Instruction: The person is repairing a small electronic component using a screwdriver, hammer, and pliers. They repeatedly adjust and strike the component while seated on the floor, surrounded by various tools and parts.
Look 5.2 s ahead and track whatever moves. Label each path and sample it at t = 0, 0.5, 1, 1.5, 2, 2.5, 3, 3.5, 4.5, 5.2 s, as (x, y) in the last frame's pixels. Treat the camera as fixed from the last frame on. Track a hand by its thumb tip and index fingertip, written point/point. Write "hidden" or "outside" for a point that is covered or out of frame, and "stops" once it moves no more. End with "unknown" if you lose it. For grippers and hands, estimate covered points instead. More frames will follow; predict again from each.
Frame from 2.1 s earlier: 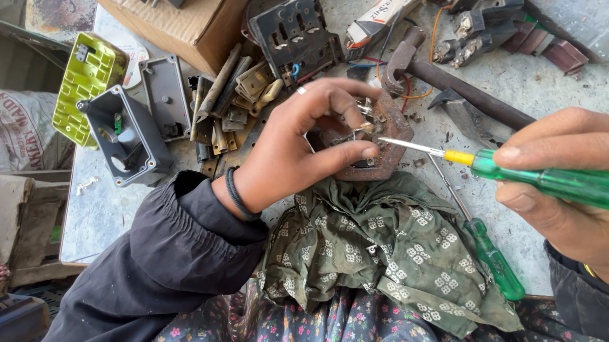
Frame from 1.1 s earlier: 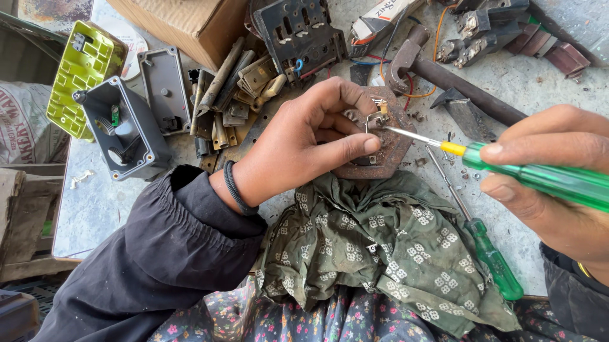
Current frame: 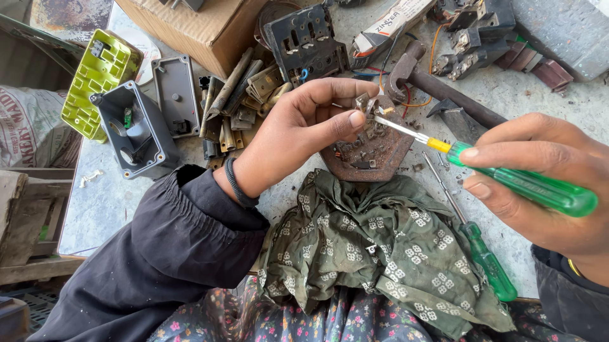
green screwdriver with yellow collar: (481, 161) (488, 153) (431, 164) (406, 158) (414, 133) (436, 131) (444, 139) (428, 155) (418, 159) (418, 154)
small metal electrical component: (372, 106) (367, 103) (364, 98) (355, 93) (357, 96) (365, 104) (373, 114) (380, 117) (387, 142) (390, 136)
left hand: (356, 119)/(373, 86) (352, 109)/(374, 87) (361, 119)/(377, 78) (355, 112)/(367, 71) (358, 118)/(371, 69) (363, 124)/(381, 88) (370, 131)/(393, 106) (370, 131)/(397, 107) (382, 163)/(396, 149) (383, 158)/(396, 138)
right hand: (470, 181)/(476, 151) (476, 174)/(482, 144) (448, 186)/(414, 173) (408, 197)/(388, 165) (435, 160)/(413, 132) (438, 146)/(410, 124) (438, 153)/(412, 128) (425, 172)/(414, 139) (415, 176)/(403, 128) (415, 168)/(415, 133)

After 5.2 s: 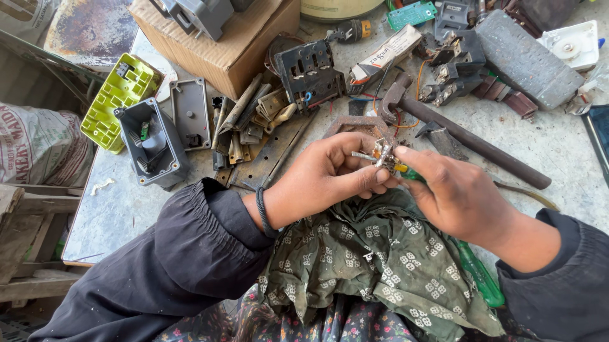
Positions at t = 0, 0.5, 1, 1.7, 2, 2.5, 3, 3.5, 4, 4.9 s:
green screwdriver with yellow collar: (410, 172) (422, 171) (421, 170) (413, 157) (416, 161) (418, 193) (414, 189) (416, 187) stops
small metal electrical component: (384, 156) (384, 161) (384, 156) (373, 135) (337, 103) (389, 171) (391, 167) (387, 165) (392, 165) (376, 130)
left hand: (379, 175)/(390, 158) (381, 183)/(398, 146) (380, 179)/(384, 137) (370, 154)/(372, 117) (348, 121)/(341, 85) (386, 184)/(384, 158) (383, 182)/(384, 159) (385, 182)/(382, 159) (381, 178)/(383, 157) (372, 144)/(384, 120)
right hand: (408, 185)/(407, 153) (422, 181)/(419, 158) (421, 177)/(417, 157) (414, 170)/(407, 143) (413, 172)/(409, 148) (379, 200)/(399, 152) (392, 181)/(403, 155) (383, 198)/(402, 156) (389, 181)/(404, 156) (500, 177)/(500, 168)

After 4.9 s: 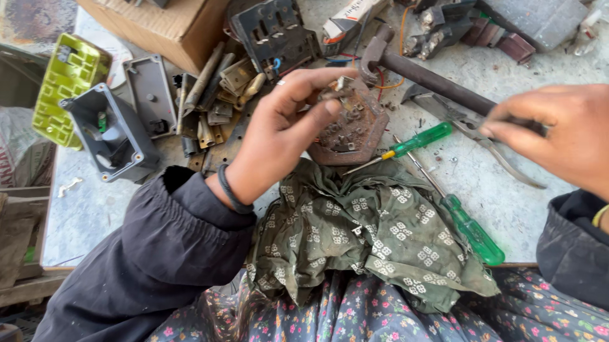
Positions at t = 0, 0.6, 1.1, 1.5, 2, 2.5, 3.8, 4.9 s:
small metal electrical component: (339, 90) (340, 101) (343, 98) (340, 98) (343, 96) (358, 107) (372, 132) (350, 126)
metal pliers: (485, 142) (486, 138) (492, 94) (337, 176) (328, 169) (347, 161) (391, 164) (567, 146)
left hand: (335, 107)/(346, 78) (325, 98)/(343, 82) (326, 102)/(338, 87) (321, 100)/(328, 83) (331, 109)/(321, 97) (351, 128)/(332, 117) (370, 158)/(388, 105) (349, 138)/(375, 95)
right hand: (479, 130)/(479, 121) (504, 139)/(500, 123) (531, 91)/(533, 79) (410, 149)/(397, 126) (389, 149)/(385, 120) (387, 149)/(403, 116) (442, 130)/(425, 106) (498, 102)/(500, 90)

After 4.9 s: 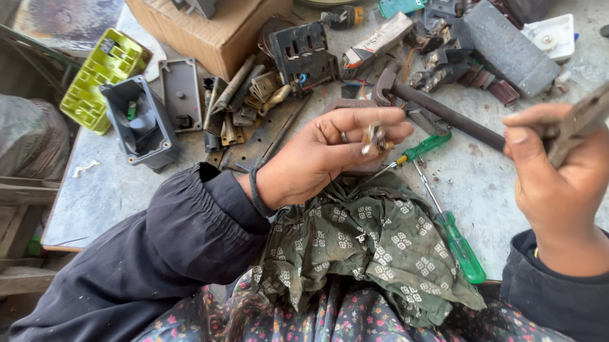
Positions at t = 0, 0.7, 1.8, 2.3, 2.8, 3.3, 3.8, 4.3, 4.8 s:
small metal electrical component: (375, 140) (365, 130) (375, 146) (383, 150) (380, 142) (385, 143) (386, 143) (388, 148) (387, 155)
metal pliers: (566, 136) (418, 159) (414, 156) (418, 159) (419, 156) (428, 153) (425, 156) (429, 157) (434, 155)
left hand: (374, 149)/(399, 116) (358, 151)/(378, 89) (376, 173)/(387, 110) (385, 181)/(393, 122) (384, 164)/(394, 124) (386, 169)/(388, 133) (387, 163)/(392, 133) (385, 167)/(390, 140) (385, 172)/(389, 154)
right hand: (500, 133)/(502, 124) (427, 173)/(422, 148) (408, 179)/(415, 144) (411, 175)/(424, 142) (424, 166)/(421, 134) (440, 146)/(429, 121) (440, 156)/(434, 135) (448, 152)/(440, 124) (444, 159)/(448, 132)

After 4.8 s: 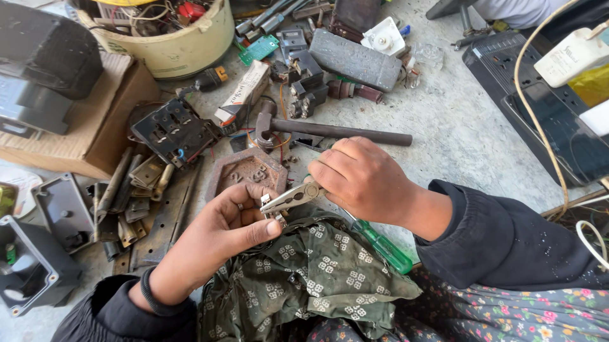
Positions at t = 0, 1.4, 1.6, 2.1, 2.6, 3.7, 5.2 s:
small metal electrical component: (271, 207) (270, 210) (266, 210) (271, 213) (278, 217) (278, 224) (241, 203)
metal pliers: (311, 191) (311, 198) (306, 200) (310, 202) (309, 209) (307, 215) (328, 188)
left hand: (273, 227)/(276, 203) (277, 232)/(266, 207) (278, 233)/(267, 206) (284, 232)/(279, 236) (277, 239)/(288, 213) (276, 239)/(296, 221) (243, 222)/(241, 173)
right hand: (322, 189)/(311, 168) (327, 182)/(311, 163) (325, 183)/(306, 163) (336, 186)/(305, 162) (323, 186)/(304, 168) (318, 213)/(297, 201) (345, 201)/(348, 178)

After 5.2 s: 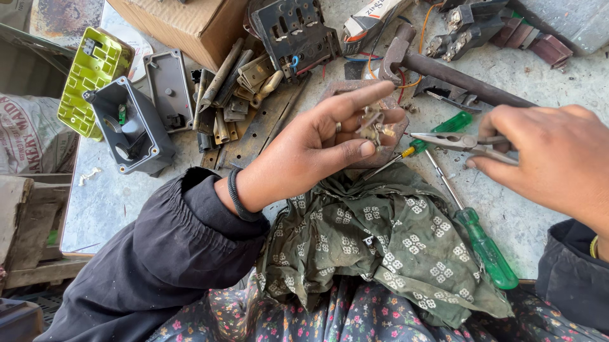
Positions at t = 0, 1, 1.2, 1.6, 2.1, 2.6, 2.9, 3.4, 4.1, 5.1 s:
small metal electrical component: (373, 124) (381, 133) (385, 134) (392, 154) (388, 168) (396, 180) (406, 167) (419, 173) (406, 149) (380, 141)
metal pliers: (472, 144) (466, 142) (468, 149) (439, 140) (465, 142) stops
left hand: (368, 148)/(387, 87) (374, 155)/(397, 100) (371, 146)/(397, 105) (380, 163)/(413, 132) (384, 195)/(417, 136) (385, 201)/(410, 149) (384, 201)/(405, 130) (378, 188)/(394, 146) (381, 183)/(401, 139) (373, 155)/(368, 134)
right hand: (471, 166)/(493, 140) (454, 155)/(459, 133) (450, 160)/(453, 137) (442, 174)/(440, 145) (416, 210)/(423, 176) (417, 198)/(423, 173) (426, 179)/(426, 164) (445, 177)/(429, 170) (429, 154)/(428, 145) (475, 119)/(483, 103)

